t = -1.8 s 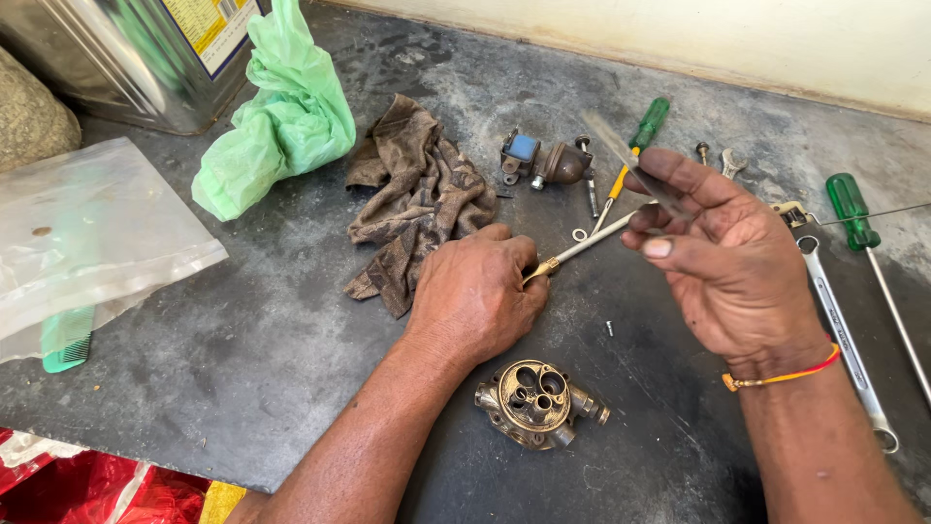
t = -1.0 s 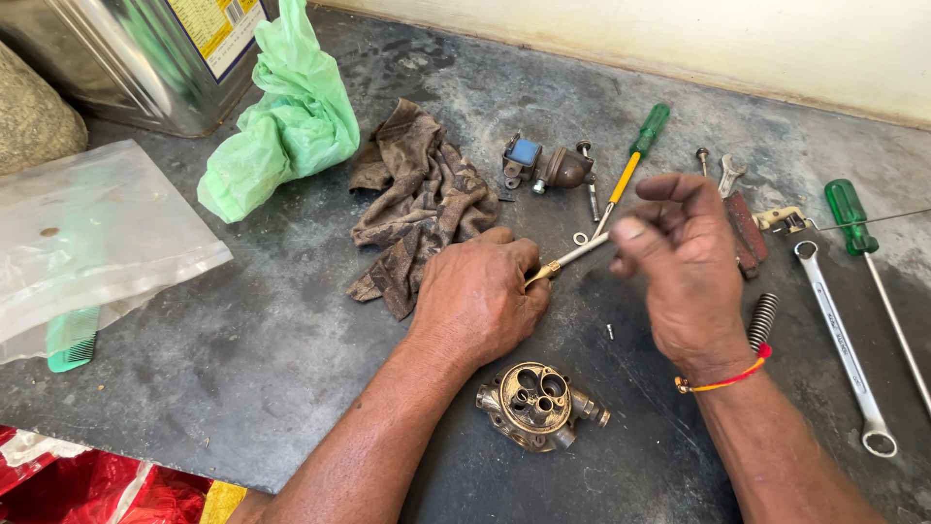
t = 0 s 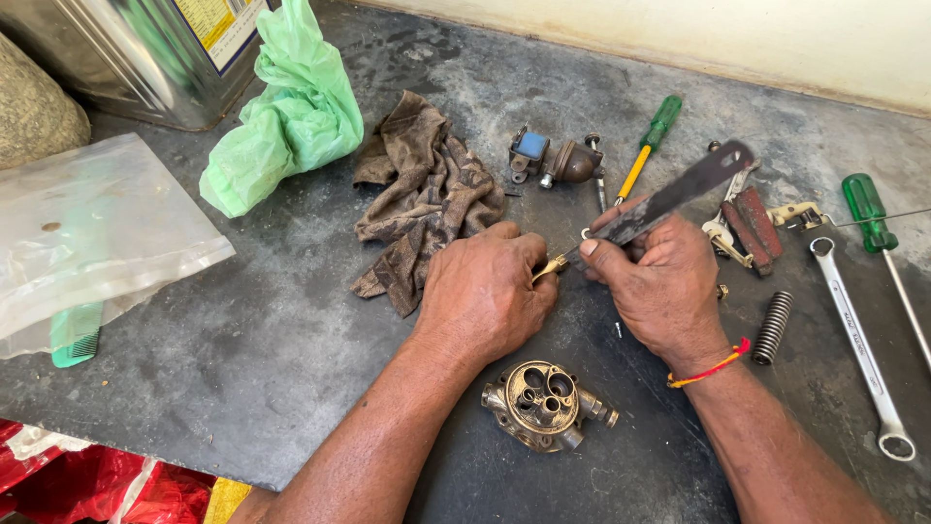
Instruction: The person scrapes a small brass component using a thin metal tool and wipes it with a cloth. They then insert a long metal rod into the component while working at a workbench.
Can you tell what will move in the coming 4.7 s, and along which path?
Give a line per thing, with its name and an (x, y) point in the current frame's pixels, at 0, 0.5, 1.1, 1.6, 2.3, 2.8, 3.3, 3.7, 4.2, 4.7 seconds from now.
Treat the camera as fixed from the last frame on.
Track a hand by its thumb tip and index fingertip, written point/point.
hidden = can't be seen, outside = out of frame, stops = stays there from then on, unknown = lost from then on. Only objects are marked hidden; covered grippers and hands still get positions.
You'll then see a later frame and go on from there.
flat hacksaw blade: (666, 199) (661, 195) (655, 192) (656, 195) (655, 198) (650, 191) (645, 187) (650, 186) (660, 196) (661, 195)

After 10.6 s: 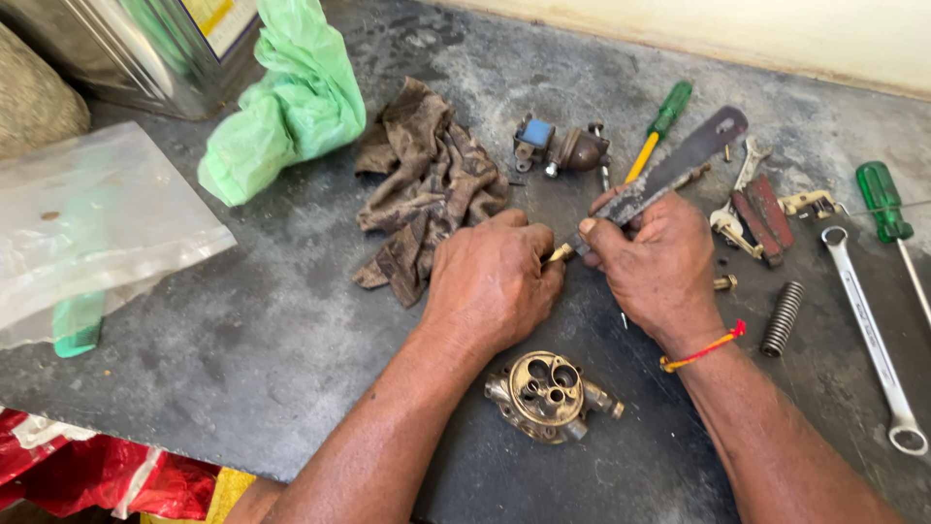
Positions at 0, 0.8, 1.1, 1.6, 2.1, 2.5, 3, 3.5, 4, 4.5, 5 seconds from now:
flat hacksaw blade: (662, 175) (675, 185) (667, 186) (672, 188) (663, 188) (672, 187) (677, 184) (693, 184) (657, 251) (717, 300) (697, 294)
long metal rod with brass end: (561, 252) (564, 250) (564, 252) (567, 250) (563, 251) (562, 251) (569, 248) (580, 257) (584, 259) (621, 239) (613, 239)
left hand: (558, 267)/(540, 260) (559, 266)/(542, 259) (557, 270)/(537, 261) (557, 270)/(540, 259) (553, 272)/(536, 262) (557, 266)/(538, 261) (561, 266)/(540, 260) (586, 289)/(548, 276) (573, 283)/(546, 273) (574, 278)/(561, 266) (570, 275)/(559, 267)
right hand: (589, 220)/(594, 219) (596, 228)/(605, 219) (595, 234)/(600, 228) (597, 226)/(604, 221) (589, 236)/(597, 230) (593, 225)/(599, 222) (602, 219)/(611, 211) (610, 221)/(614, 210) (614, 248)/(624, 241) (627, 271)/(636, 262) (608, 270)/(613, 261)

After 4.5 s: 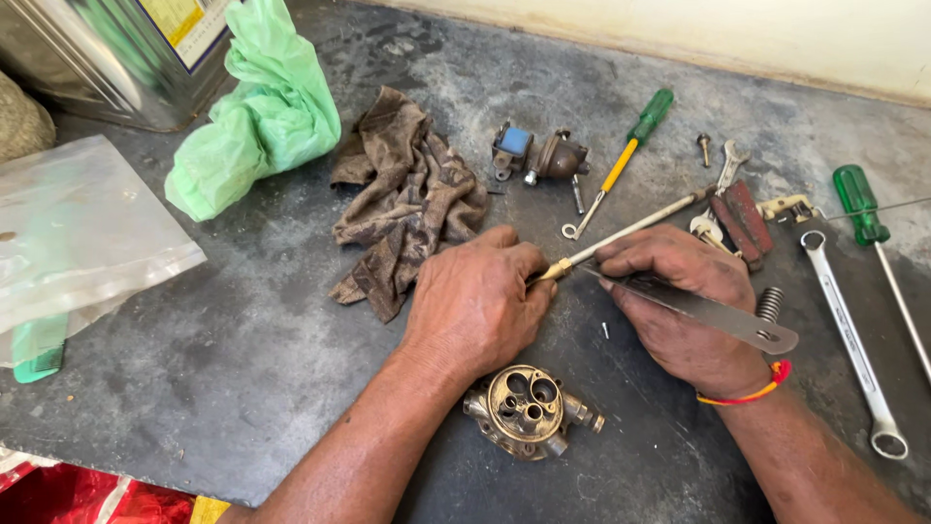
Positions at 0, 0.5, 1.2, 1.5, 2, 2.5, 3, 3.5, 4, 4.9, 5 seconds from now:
flat hacksaw blade: (695, 307) (676, 302) (665, 298) (673, 300) (680, 294) (668, 295) (666, 300) (666, 311) (666, 298) stops
long metal rod with brass end: (599, 246) (591, 246) (563, 265) (589, 242) stops
right hand: (606, 279)/(614, 270) (587, 278)/(591, 269) (586, 276)/(596, 266) (588, 280)/(598, 271) (591, 269)/(602, 262) (592, 275)/(600, 265) (588, 273)/(595, 265) (581, 278)/(593, 270) (585, 268)/(600, 262) (586, 270)/(601, 268) (585, 272)/(600, 270)

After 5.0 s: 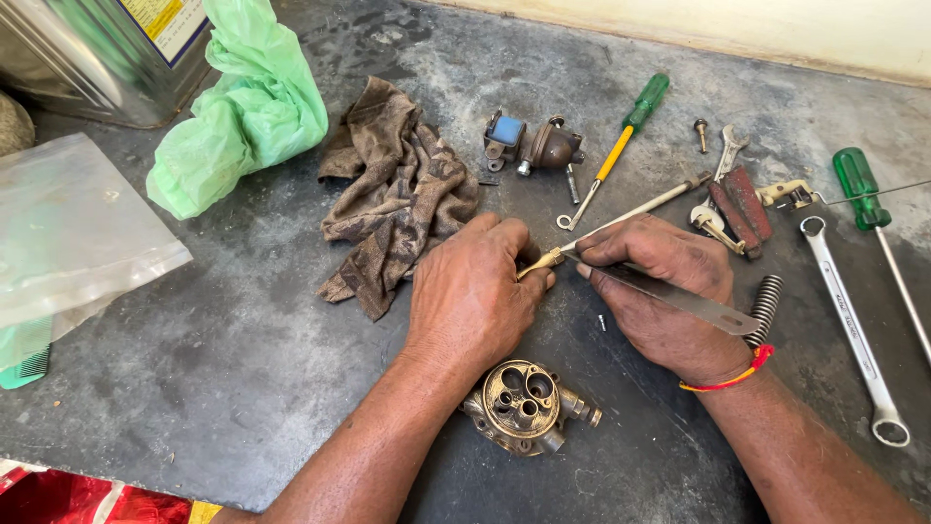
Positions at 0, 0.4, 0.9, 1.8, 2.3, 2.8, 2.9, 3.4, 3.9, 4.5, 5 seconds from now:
flat hacksaw blade: (669, 293) (657, 301) (651, 312) (649, 314) (649, 308) (649, 306) (649, 308) (652, 302) (653, 314) (655, 315) (659, 308)
long metal rod with brass end: (591, 234) (589, 235) (587, 238) (588, 239) (596, 233) (555, 255) (592, 236) stops
right hand: (581, 264)/(596, 261) (577, 267)/(585, 262) (580, 275)/(581, 263) stops

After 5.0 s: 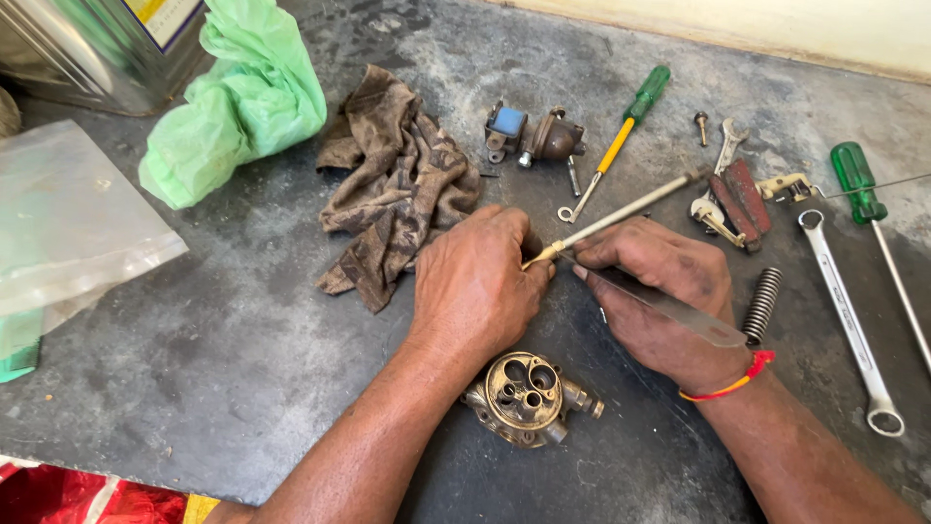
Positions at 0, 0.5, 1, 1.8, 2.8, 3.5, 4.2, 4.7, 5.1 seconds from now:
flat hacksaw blade: (659, 301) (655, 296) (656, 293) (655, 281) (653, 289) (645, 304) (686, 233) (674, 176) (667, 176)
long metal rod with brass end: (591, 230) (591, 230) (590, 229) (591, 225) (587, 232) (589, 230) (575, 241) (555, 251) (555, 253)
right hand: (580, 272)/(587, 263) (581, 264)/(589, 253) (581, 262)/(584, 254) (582, 254)/(585, 246) (581, 262)/(586, 251) (575, 263)/(578, 256) (599, 240)/(606, 230) (588, 229)/(591, 227) (583, 233)/(589, 233)

